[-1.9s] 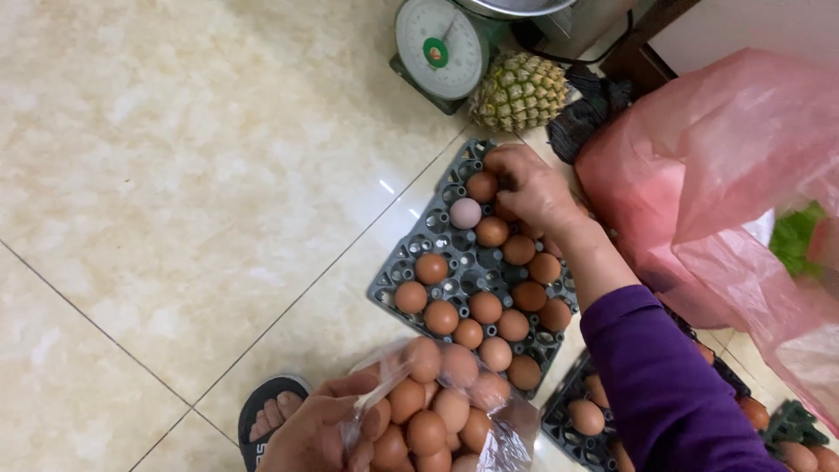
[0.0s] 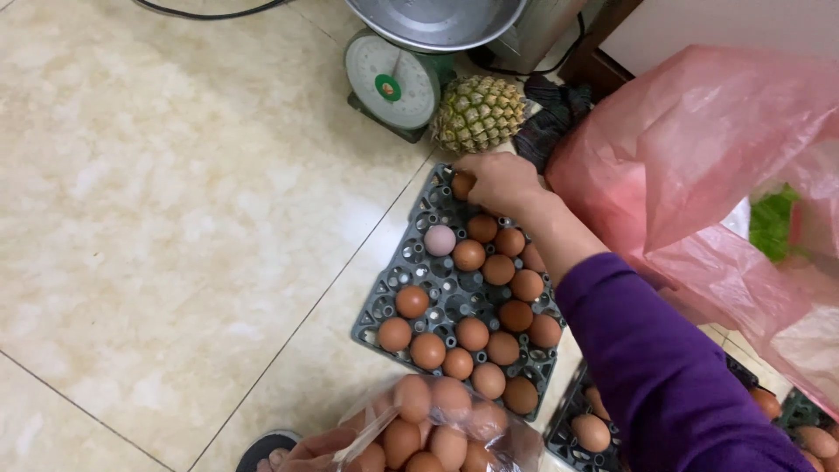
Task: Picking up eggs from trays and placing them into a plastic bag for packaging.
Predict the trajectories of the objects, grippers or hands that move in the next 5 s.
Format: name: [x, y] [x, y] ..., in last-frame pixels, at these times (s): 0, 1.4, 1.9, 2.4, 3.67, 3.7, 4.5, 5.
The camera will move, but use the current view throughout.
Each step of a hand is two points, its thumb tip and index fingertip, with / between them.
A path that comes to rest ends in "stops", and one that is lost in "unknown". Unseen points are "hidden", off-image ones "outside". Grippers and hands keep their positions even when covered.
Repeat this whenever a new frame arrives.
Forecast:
clear plastic bag of eggs: hidden hidden [423, 448] [444, 458] [434, 427] stops
brown egg: [464, 185] [538, 213] [456, 425] hidden hidden hidden hidden hidden
brown egg: [490, 199] [490, 199] [490, 199] [490, 199] [518, 199] [524, 200] [562, 255] [566, 255]
right hand: [474, 192]/[454, 171] [565, 180]/[535, 184] [485, 448]/[438, 413] [393, 437]/[386, 407] [549, 189]/[530, 177] [550, 191]/[534, 178] [557, 276]/[567, 248] [483, 257]/[479, 225]

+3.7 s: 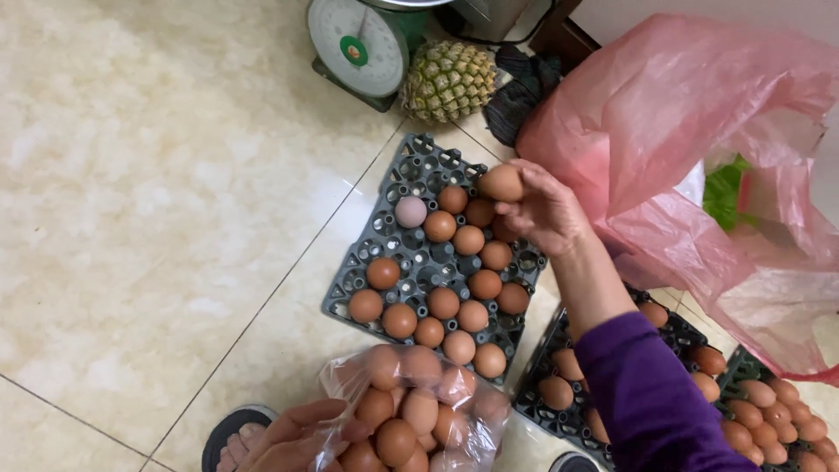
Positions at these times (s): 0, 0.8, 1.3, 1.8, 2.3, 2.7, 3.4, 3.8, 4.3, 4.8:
clear plastic bag of eggs: [413, 413] [422, 413] [416, 413] [412, 414] [409, 417] [409, 415] outside [423, 434] outside outside
brown egg: [502, 182] [541, 239] [550, 246] stops
brown egg: [439, 226] [439, 226] [439, 226] [444, 225] [456, 223] [445, 160] [450, 153] stops
left hand: [323, 434]/[336, 411] [329, 429]/[346, 409] [322, 432]/[347, 403] [320, 430]/[345, 404] [319, 438]/[344, 407] [313, 436]/[342, 403] [339, 458]/outside [323, 449]/[350, 404] outside/[333, 441] outside
right hand: [527, 172]/[511, 159] [535, 259]/[545, 231] [461, 242]/[457, 208] [451, 242]/[456, 208] [471, 229]/[468, 218] [441, 167]/[463, 155] [445, 423]/[462, 352] [518, 443]/[520, 385] outside/[577, 444] outside

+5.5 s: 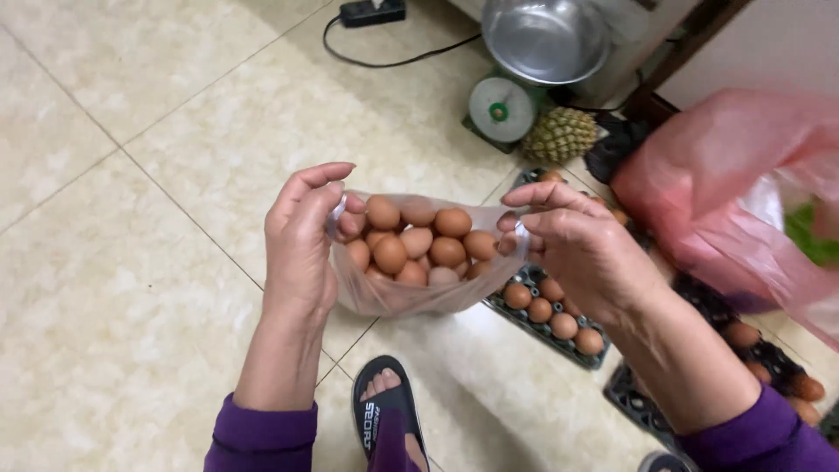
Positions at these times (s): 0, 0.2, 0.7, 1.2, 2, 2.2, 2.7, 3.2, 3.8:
clear plastic bag of eggs: [419, 252] [407, 206] [386, 179] [388, 184] [387, 191] [388, 190] [383, 200] [378, 199] [394, 214]
left hand: [339, 187]/[347, 165] [330, 160]/[335, 142] [318, 134]/[321, 118] [328, 160]/[328, 138] [335, 167]/[338, 155] [335, 166]/[336, 154] [325, 164]/[325, 146] [329, 169]/[316, 148] [407, 404]/[414, 384]
right hand: [529, 217]/[510, 190] [486, 165]/[472, 145] [442, 130]/[432, 115] [444, 151]/[434, 137] [425, 157]/[414, 153] [422, 161]/[410, 155] [415, 166]/[402, 154] [419, 166]/[407, 151] outside/[820, 433]

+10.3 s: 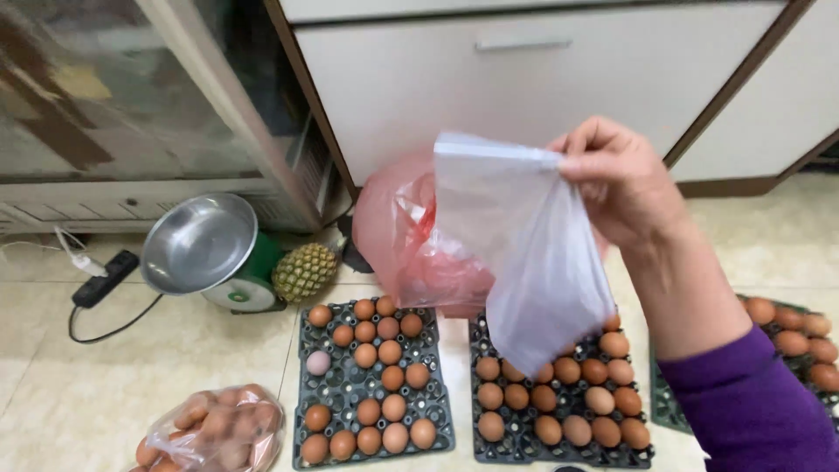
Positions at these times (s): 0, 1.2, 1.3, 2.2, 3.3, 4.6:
empty translucent plastic bag: [531, 243] outside outside outside outside [481, 429]
left hand: outside/[155, 454] outside outside outside outside/[527, 466] [484, 373]/[470, 366]
right hand: [565, 164]/[576, 158] outside outside outside outside [561, 415]/[568, 265]

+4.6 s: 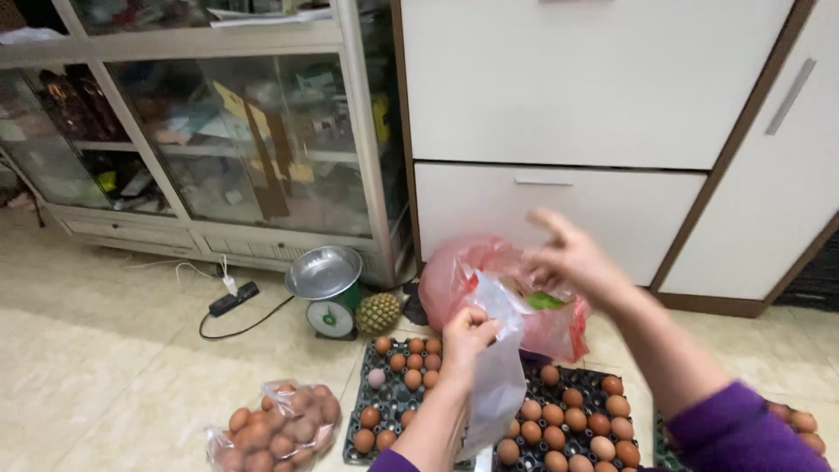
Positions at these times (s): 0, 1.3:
left hand: [500, 321]/[492, 318] [503, 346]/[509, 343]
right hand: [526, 254]/[532, 211] [495, 227]/[489, 215]

